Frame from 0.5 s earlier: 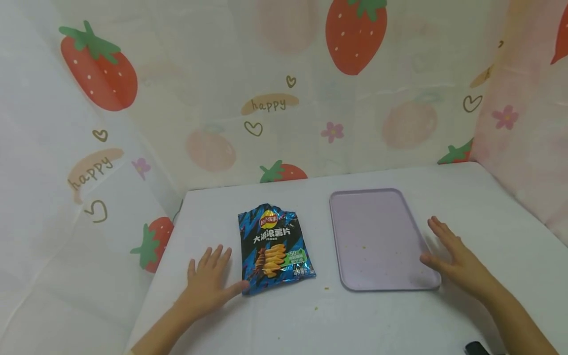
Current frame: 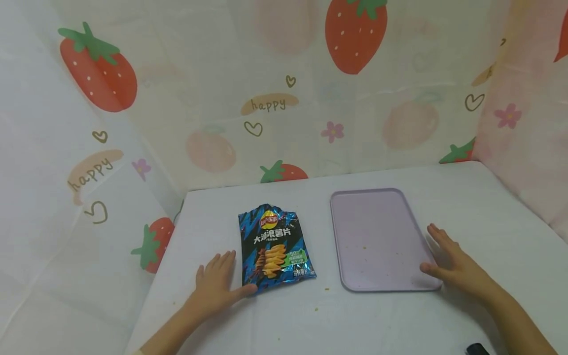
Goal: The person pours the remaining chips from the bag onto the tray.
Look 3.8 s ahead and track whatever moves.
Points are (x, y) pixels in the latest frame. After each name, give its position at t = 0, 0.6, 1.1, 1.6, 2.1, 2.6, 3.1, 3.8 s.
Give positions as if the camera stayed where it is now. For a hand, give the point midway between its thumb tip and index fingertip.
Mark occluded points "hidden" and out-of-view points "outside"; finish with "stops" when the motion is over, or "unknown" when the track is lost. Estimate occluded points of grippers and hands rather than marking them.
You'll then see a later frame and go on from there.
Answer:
blue and black chip bag: (274, 250) (274, 250) (274, 250) (276, 248) (275, 246) (272, 237) (283, 217) (284, 221)
left hand: (246, 261) (247, 262) (250, 259) (248, 261) (251, 264) (244, 253) (244, 231) (242, 237)
right hand: (412, 241) (410, 254) (410, 256) (409, 257) stops

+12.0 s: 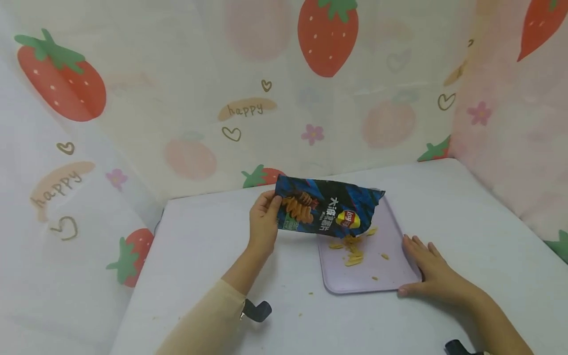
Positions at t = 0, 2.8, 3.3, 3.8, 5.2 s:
blue and black chip bag: (327, 206) hidden (331, 194) (329, 188) (327, 193)

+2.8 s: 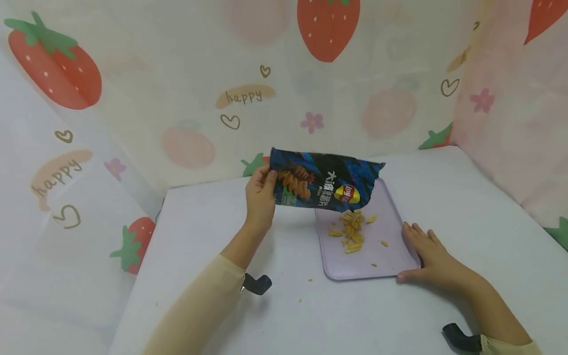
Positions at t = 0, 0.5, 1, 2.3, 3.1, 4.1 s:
blue and black chip bag: hidden (330, 183) (328, 177) (326, 182) (335, 193) (339, 174)

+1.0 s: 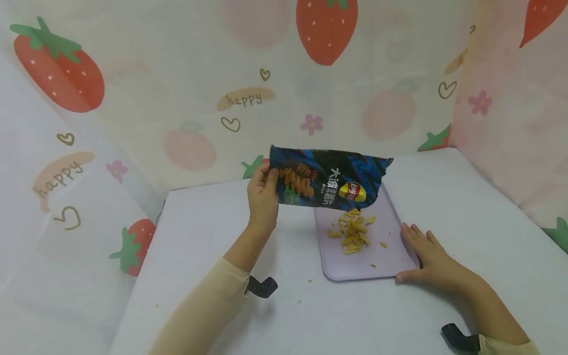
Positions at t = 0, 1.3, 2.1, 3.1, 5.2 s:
blue and black chip bag: (328, 178) (326, 183) (334, 194) (339, 175) (336, 179)
left hand: (279, 171) (278, 173) (281, 176) (287, 161) (288, 158)

